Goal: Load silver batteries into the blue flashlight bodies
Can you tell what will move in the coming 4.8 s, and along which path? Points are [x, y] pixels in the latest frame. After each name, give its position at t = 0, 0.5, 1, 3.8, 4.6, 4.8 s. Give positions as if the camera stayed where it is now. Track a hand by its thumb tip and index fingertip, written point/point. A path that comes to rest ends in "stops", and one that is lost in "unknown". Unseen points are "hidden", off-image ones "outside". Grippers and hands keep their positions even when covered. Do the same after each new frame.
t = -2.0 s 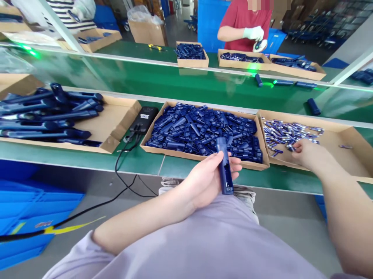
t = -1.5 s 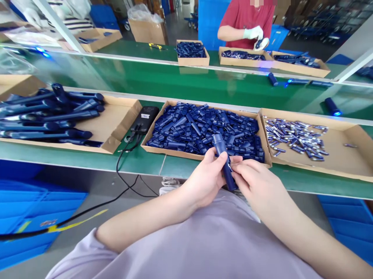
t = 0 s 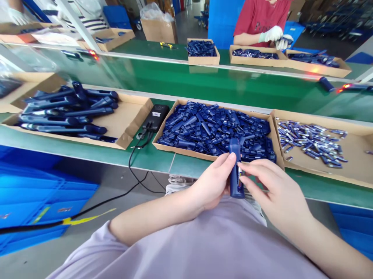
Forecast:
blue flashlight body: [236, 167] [221, 155] [228, 155] [256, 99] stops
silver battery: [240, 174] [221, 164] [221, 163] hidden hidden hidden
left hand: [238, 153]/[243, 161] [215, 143]/[229, 149] [218, 147]/[226, 157] [123, 139]/[136, 136] [83, 106]/[84, 108] [145, 111]/[146, 104]
right hand: [247, 178]/[242, 167] [249, 145]/[245, 141] [249, 145]/[240, 141] unknown

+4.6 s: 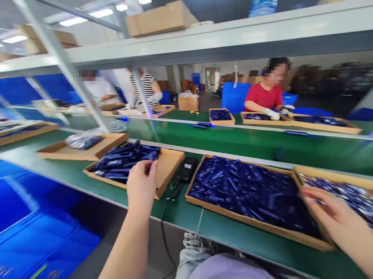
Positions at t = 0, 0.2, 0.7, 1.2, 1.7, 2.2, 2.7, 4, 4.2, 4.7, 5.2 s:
blue flashlight body: hidden [203, 161] [287, 248] [262, 205] [250, 198] [260, 212] [284, 233] [284, 228] [282, 228] [241, 198] [240, 201]
silver battery: hidden hidden hidden [282, 220] [265, 213] [265, 222] [290, 242] hidden hidden hidden hidden
silver battery: hidden hidden hidden hidden hidden hidden [327, 224] [302, 239] [294, 242] [284, 236] [273, 230]
left hand: [156, 162]/[154, 163] [197, 168]/[195, 162] outside/[312, 266] [264, 195]/[278, 205] [252, 195]/[265, 196] [265, 208]/[279, 211] [287, 223]/[299, 233] [290, 222]/[299, 227] [287, 222]/[294, 224] [250, 201]/[251, 207] [250, 206]/[249, 208]
right hand: [315, 200]/[307, 195] [358, 213]/[354, 212] [361, 216]/[362, 217] [287, 225]/[280, 221] [272, 226]/[265, 212] [340, 215]/[336, 218] [329, 216]/[324, 209] [304, 245]/[299, 231] [304, 246]/[291, 225] [291, 211]/[282, 206] [270, 197]/[271, 193]

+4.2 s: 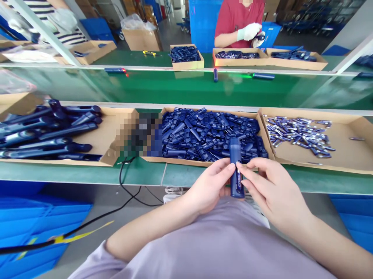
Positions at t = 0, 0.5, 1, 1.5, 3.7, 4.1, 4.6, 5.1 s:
blue flashlight body: [236, 167] [200, 152] [195, 156] [213, 159] [372, 93] stops
blue flashlight body: hidden hidden hidden hidden [119, 110] [230, 151] [217, 159] [227, 159]
silver battery: [240, 180] [231, 177] [222, 175] [214, 172] hidden hidden hidden hidden
blue battery cover: hidden hidden [229, 143] [220, 171] hidden hidden hidden hidden
left hand: [236, 165]/[243, 165] [203, 153]/[204, 159] [201, 159]/[201, 161] [213, 162]/[220, 155] [140, 128]/[147, 118] [225, 148]/[226, 143] [218, 149]/[223, 146] [224, 149]/[236, 147]
right hand: [247, 181]/[239, 166] [243, 154]/[237, 151] [230, 144]/[231, 140] [225, 167]/[223, 160] [293, 140]/[287, 135] [236, 173]/[232, 150] [274, 150]/[274, 151] [264, 159]/[260, 149]

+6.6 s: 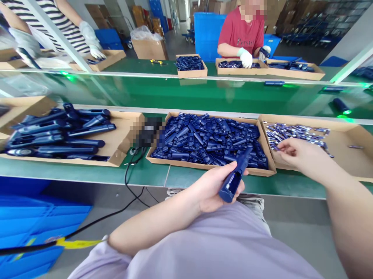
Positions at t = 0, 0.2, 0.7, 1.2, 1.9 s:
blue flashlight body: [235, 176] [233, 189] [227, 176] [231, 174] [228, 176]
silver battery: hidden hidden hidden [279, 151] [226, 186]
left hand: [234, 161]/[248, 175] [239, 166]/[246, 179] [229, 161]/[245, 175] [231, 160]/[247, 173] [229, 160]/[239, 171]
right hand: [276, 156]/[275, 153] [251, 183]/[244, 183] [285, 149]/[280, 149] [277, 154]/[274, 148] [234, 193]/[228, 177]

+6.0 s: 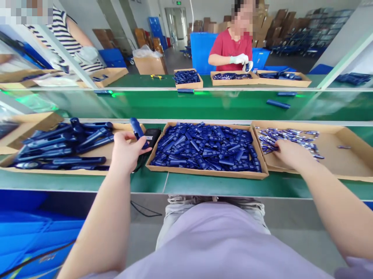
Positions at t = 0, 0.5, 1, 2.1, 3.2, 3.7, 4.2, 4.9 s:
blue flashlight body: [139, 133] [204, 161] [217, 162] [216, 170] [220, 182] [225, 180] [222, 182] [214, 172]
silver battery: hidden [263, 155] [220, 172] [215, 182] [215, 183] [220, 182] [216, 181] [210, 179]
silver battery: hidden hidden hidden hidden hidden [248, 177] [220, 189] [213, 180]
left hand: [146, 138]/[136, 138] [213, 173]/[215, 164] [213, 158]/[227, 160] [214, 165]/[222, 164] [221, 170]/[226, 174] [226, 169]/[235, 172] [222, 170]/[228, 167] [212, 165]/[217, 158]
right hand: [274, 150]/[276, 150] [265, 153]/[261, 149] [226, 176]/[221, 172] [273, 150]/[279, 154] [269, 154]/[266, 155] [251, 179]/[252, 171] [227, 186]/[224, 185] [243, 155]/[237, 154]

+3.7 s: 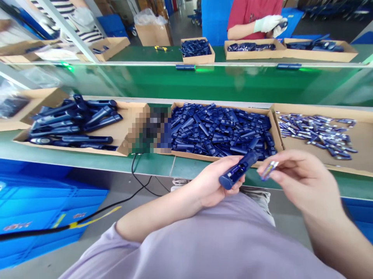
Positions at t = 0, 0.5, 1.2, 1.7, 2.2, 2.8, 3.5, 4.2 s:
blue flashlight body: [238, 170] [234, 171] [225, 160] [229, 158] [233, 155] [233, 154] [243, 175] [190, 166]
silver battery: [233, 172] [227, 170] [220, 167] [227, 167] hidden hidden hidden hidden
silver battery: [269, 170] [233, 180] [224, 169] [230, 168] [230, 169] hidden hidden hidden
blue battery cover: hidden hidden hidden [259, 150] [242, 163] [229, 169] hidden hidden
left hand: [241, 158]/[250, 162] [236, 159]/[241, 155] [224, 152]/[229, 145] [228, 155]/[235, 149] [231, 161]/[238, 148] [224, 158]/[233, 147] [235, 187]/[230, 195] [177, 179]/[183, 173]
right hand: [272, 173]/[276, 164] [241, 177]/[238, 176] [258, 144]/[251, 141] [254, 156]/[251, 144] [240, 161]/[238, 147] [238, 165]/[231, 159] [251, 170]/[248, 166] unknown

